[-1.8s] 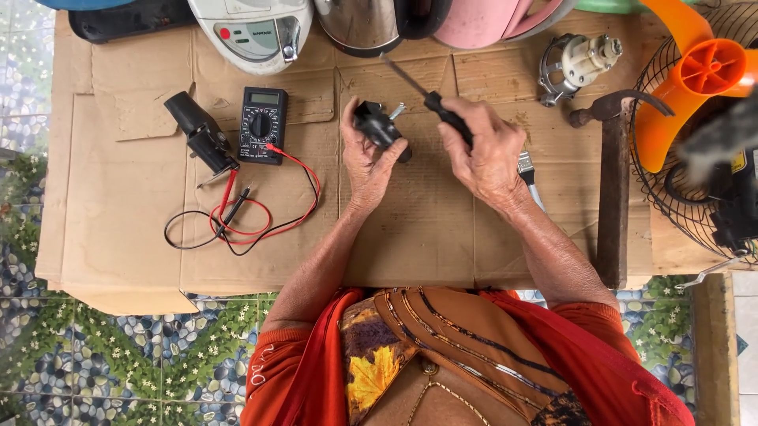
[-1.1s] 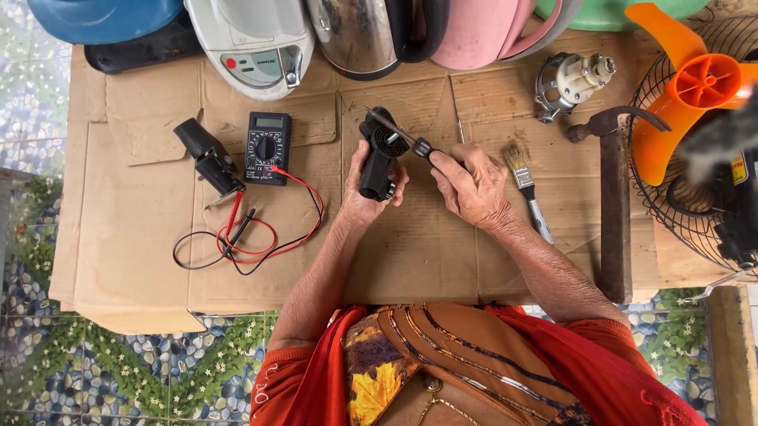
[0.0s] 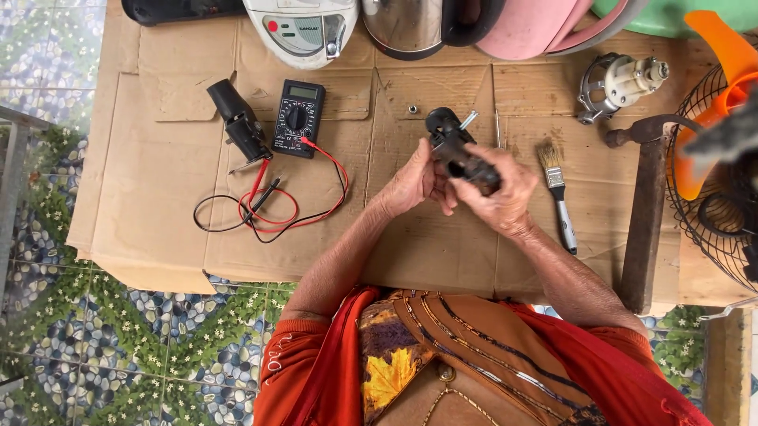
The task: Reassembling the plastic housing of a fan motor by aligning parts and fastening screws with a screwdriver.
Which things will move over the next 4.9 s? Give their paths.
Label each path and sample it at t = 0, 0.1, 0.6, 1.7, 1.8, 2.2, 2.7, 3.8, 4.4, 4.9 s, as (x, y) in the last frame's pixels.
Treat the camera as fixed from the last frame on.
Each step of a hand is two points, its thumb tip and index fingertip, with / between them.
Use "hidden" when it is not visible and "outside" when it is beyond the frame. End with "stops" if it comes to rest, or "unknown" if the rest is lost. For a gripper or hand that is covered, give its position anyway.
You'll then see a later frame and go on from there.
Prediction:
black plastic motor housing with bolt: (456, 148) (463, 134) (440, 157) (399, 134) (399, 135) (405, 136) (409, 135) (407, 135) (406, 139) (410, 142)
black-handled screwdriver: (483, 175) (521, 147) (473, 157) (440, 141) (450, 146) (440, 136) (438, 140) (454, 137) (452, 137) (454, 123)
left hand: (420, 138)/(460, 158) (449, 164)/(447, 154) (451, 169)/(437, 137) (408, 138)/(389, 122) (412, 138)/(388, 121) (421, 143)/(394, 121) (419, 142)/(392, 116) (399, 132)/(387, 120) (400, 130)/(391, 119) (397, 129)/(393, 122)
right hand: (449, 175)/(467, 151) (481, 157)/(506, 148) (465, 173)/(472, 162) (452, 164)/(455, 139) (462, 173)/(466, 145) (454, 158)/(458, 134) (457, 162)/(460, 139) (469, 157)/(473, 135) (466, 158)/(468, 129) (467, 144)/(470, 122)

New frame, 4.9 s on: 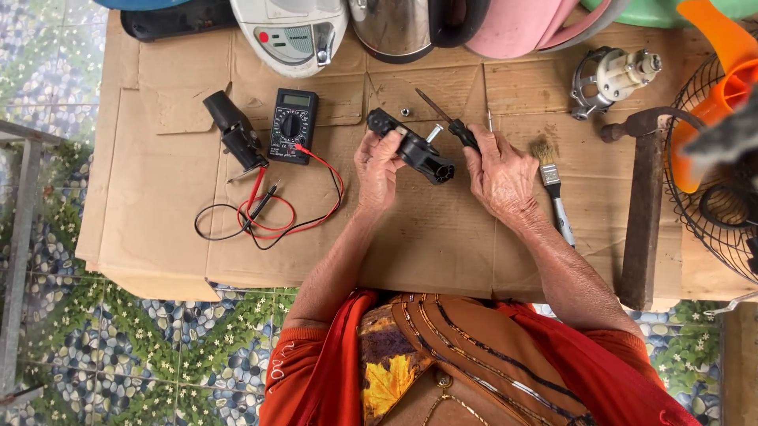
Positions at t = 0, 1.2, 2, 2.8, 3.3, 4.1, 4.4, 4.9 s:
black plastic motor housing with bolt: (410, 146) (371, 136) (380, 113) (392, 115) (392, 112) (379, 105) (384, 107) (388, 106)
black-handled screwdriver: (454, 125) (470, 122) (445, 142) (456, 153) (454, 154) (483, 124) (472, 131) (451, 144)
left hand: (397, 133)/(393, 126) (345, 119)/(370, 106) (348, 94)/(386, 75) (378, 101)/(399, 71) (377, 97)/(393, 68) (368, 95)/(371, 73) (388, 101)/(389, 90) (396, 102)/(389, 87)
right hand: (467, 146)/(470, 124) (475, 145)/(484, 127) (464, 151)/(453, 136) (468, 156)/(467, 149) (457, 162)/(462, 154) (489, 133)/(502, 125) (471, 140)/(486, 129) (450, 164)/(460, 152)

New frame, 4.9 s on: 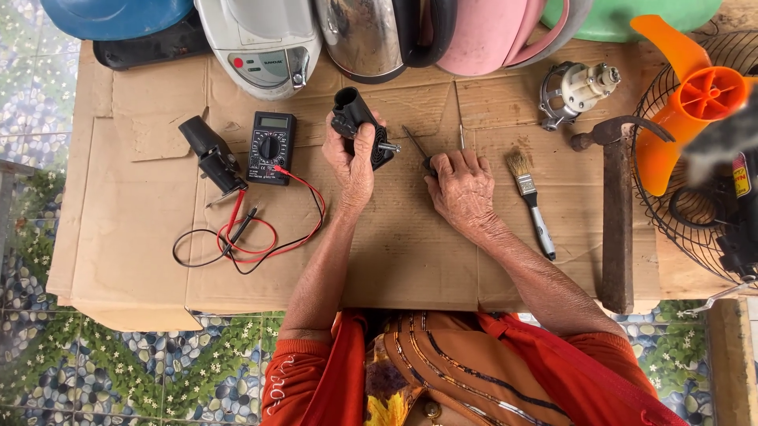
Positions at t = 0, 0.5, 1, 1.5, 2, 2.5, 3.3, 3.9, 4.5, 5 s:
black plastic motor housing with bolt: (361, 127) (404, 141) (406, 138) (401, 137) (399, 137) (342, 128) (348, 123) stops
thin clear-handled tester screwdriver: (462, 137) (462, 137) (462, 137) (462, 137) (462, 137) (462, 137) (462, 137) (487, 129) (435, 164) (432, 165)
left hand: (369, 123)/(361, 108) (424, 154)/(408, 123) (424, 151)/(409, 117) (419, 148)/(405, 115) (418, 144)/(401, 110) (308, 115)/(328, 104) (339, 115)/(333, 97) (341, 122)/(338, 89) (361, 122)/(344, 96) (364, 123)/(340, 98)
right hand: (428, 178)/(436, 167) (423, 179)/(427, 169) (423, 176)/(432, 169) (426, 167)/(432, 167) (427, 166)/(431, 171) (493, 123)/(494, 121) (461, 167)/(480, 164) (483, 148)/(489, 150) (451, 169)/(445, 165) (446, 173)/(446, 162)

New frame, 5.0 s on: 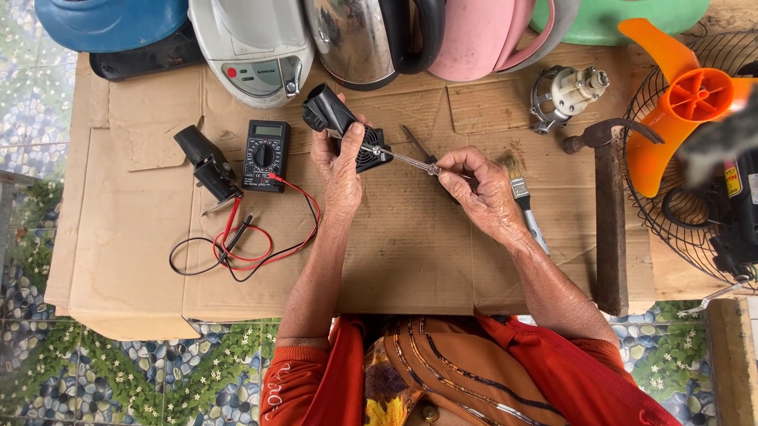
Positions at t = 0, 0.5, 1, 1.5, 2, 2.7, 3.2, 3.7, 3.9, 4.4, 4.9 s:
black plastic motor housing with bolt: (346, 128) (355, 127) (367, 135) (347, 131) (340, 133) (335, 135) (337, 127) (337, 122) (335, 121) (338, 121) (341, 123)
black-handled screwdriver: (429, 159) (429, 159) (429, 159) (429, 159) (429, 159) (447, 137) (424, 166) (424, 167) (428, 162) (427, 166) (430, 168)
thin clear-handled tester screwdriver: (418, 163) (435, 160) (427, 159) (458, 137) stops
left hand: (359, 126)/(335, 102) (375, 137)/(357, 109) (390, 145)/(367, 113) (344, 135)/(342, 104) (320, 130)/(334, 102) (310, 129)/(333, 107) (346, 131)/(316, 109) (350, 129)/(319, 102) (351, 128)/(320, 102) (356, 129)/(324, 102) (361, 132)/(336, 106)
right hand: (440, 174)/(441, 164) (444, 169)/(447, 158) (454, 160)/(448, 155) (466, 160)/(476, 150) (431, 194)/(445, 166) (451, 164)/(464, 137) (439, 181)/(443, 158) (438, 182)/(441, 162) (445, 175)/(446, 157) stops

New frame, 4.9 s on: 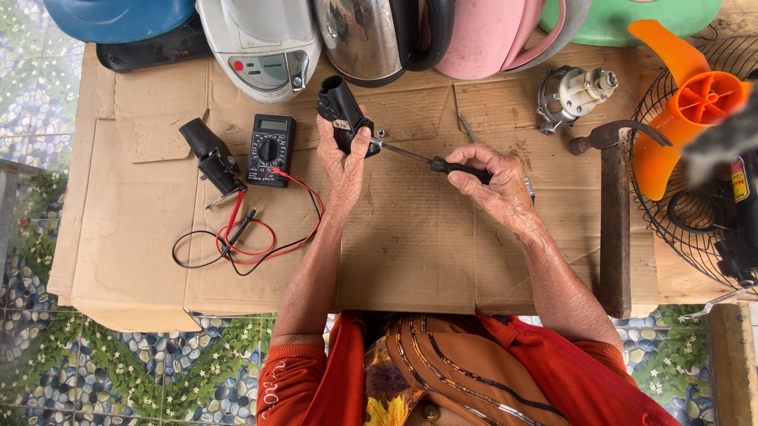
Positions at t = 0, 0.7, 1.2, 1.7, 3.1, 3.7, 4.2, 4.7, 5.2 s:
black plastic motor housing with bolt: (347, 117) (348, 118) (348, 119) (351, 119) (342, 129) stops
left hand: (367, 127)/(342, 100) (368, 129)/(345, 102) (366, 129)/(340, 102) (370, 131)/(345, 103) (361, 138)/(336, 115) (361, 141)/(338, 118) (358, 139)/(330, 117) stops
right hand: (450, 174)/(450, 159) (456, 166)/(453, 185) (445, 172)/(451, 152) (452, 172)/(447, 174) (455, 176)/(457, 164) (455, 174)/(463, 163) (457, 178)/(466, 158) (459, 174)/(466, 155) (458, 181)/(469, 162)

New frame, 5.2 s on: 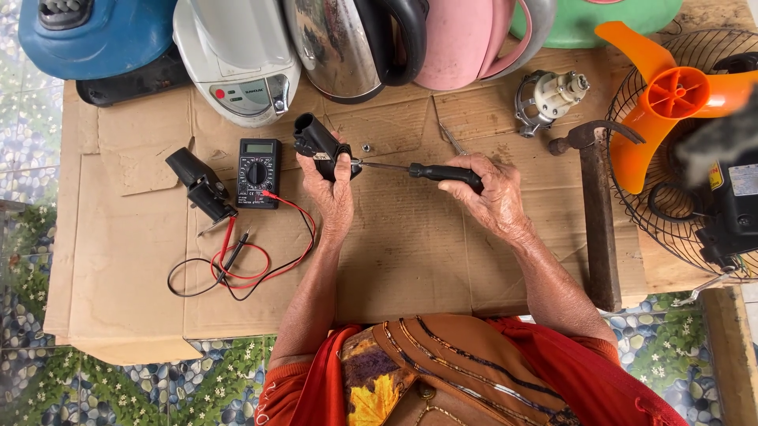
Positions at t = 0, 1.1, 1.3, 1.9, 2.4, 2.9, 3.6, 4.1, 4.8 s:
left hand: (342, 152)/(315, 134) (325, 156)/(321, 131) (324, 156)/(326, 133) (319, 154)/(322, 132) (315, 152)/(314, 131) (324, 154)/(313, 130) (313, 155)/(317, 135) stops
right hand: (440, 185)/(448, 166) (445, 182)/(457, 169) (454, 170)/(457, 162) (448, 174)/(449, 159) (447, 177)/(445, 165) (451, 176)/(452, 168) (442, 185)/(452, 159) stops

